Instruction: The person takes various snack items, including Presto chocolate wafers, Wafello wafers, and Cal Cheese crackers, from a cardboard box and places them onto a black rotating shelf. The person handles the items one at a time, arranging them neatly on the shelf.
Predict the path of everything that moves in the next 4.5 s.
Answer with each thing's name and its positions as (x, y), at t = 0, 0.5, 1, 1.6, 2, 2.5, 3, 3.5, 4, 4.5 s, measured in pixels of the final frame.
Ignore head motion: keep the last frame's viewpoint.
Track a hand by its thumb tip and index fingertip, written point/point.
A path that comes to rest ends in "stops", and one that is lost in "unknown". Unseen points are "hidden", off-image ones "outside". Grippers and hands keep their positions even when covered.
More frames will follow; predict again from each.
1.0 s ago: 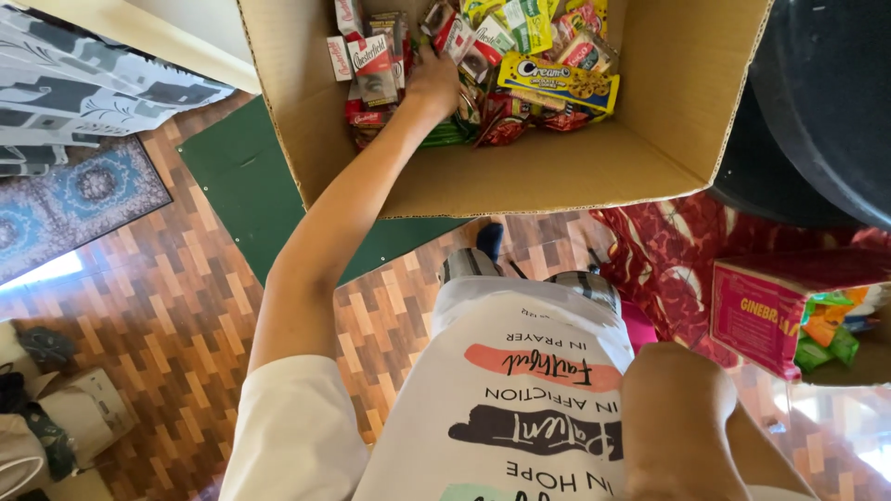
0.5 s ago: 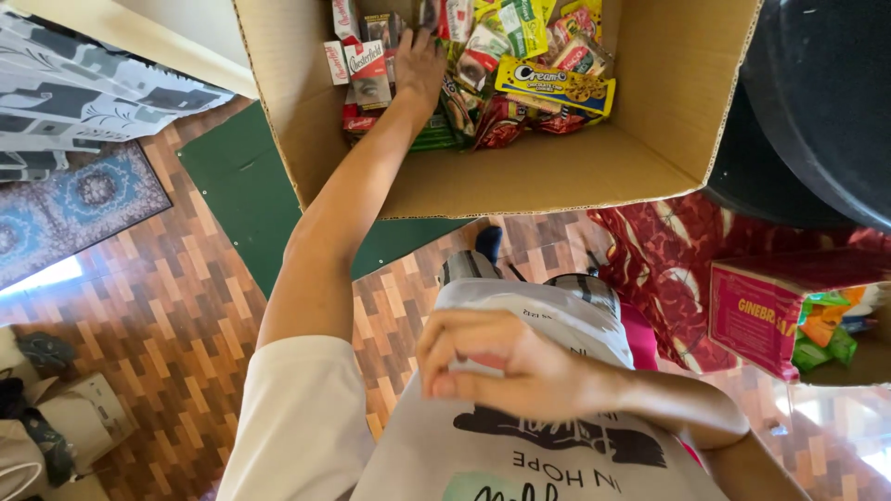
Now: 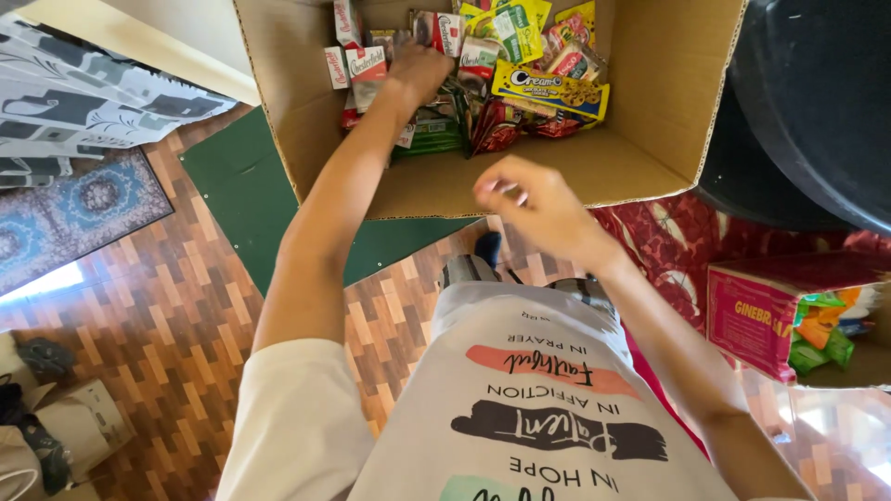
green Presto snack pack: hidden hidden hidden hidden hidden (531, 78) (601, 113) (637, 237) (671, 240) (744, 267)
left hand: (421, 81)/(431, 80) (428, 101)/(446, 69) (450, 82)/(468, 48) (432, 98)/(434, 85) (446, 111)/(456, 78) (487, 94)/(494, 68) (581, 144)/(594, 101) (656, 159)/(630, 164) (692, 155)/(676, 165) (670, 213)/(676, 207)
right hand: (484, 198)/(480, 194) (508, 171)/(511, 163) (527, 150)/(530, 141) (525, 160)/(527, 152) (525, 157)/(529, 149) (586, 118)/(596, 103) (596, 150)/(615, 108) (617, 195)/(615, 180) (666, 277)/(652, 261) (829, 307)/(829, 281)

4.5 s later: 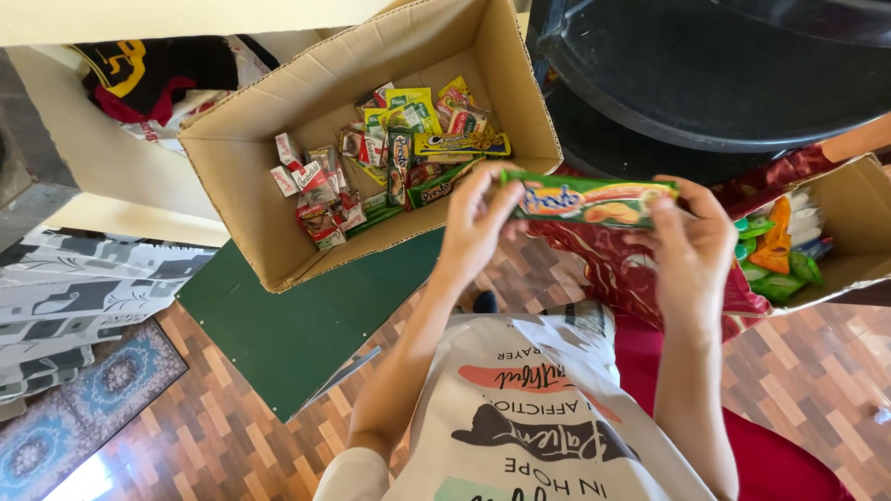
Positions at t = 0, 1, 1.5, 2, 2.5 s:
green Presto snack pack: (585, 200) (584, 225) (530, 251) (546, 247) (652, 173)
left hand: (514, 185)/(520, 181) (517, 217)/(524, 217) (529, 238)/(531, 234) (484, 218)/(493, 212) (575, 151)/(559, 104)
right hand: (652, 202)/(647, 185) (656, 216)/(650, 211) (540, 273)/(535, 243) (578, 268)/(569, 251) (710, 215)/(741, 172)

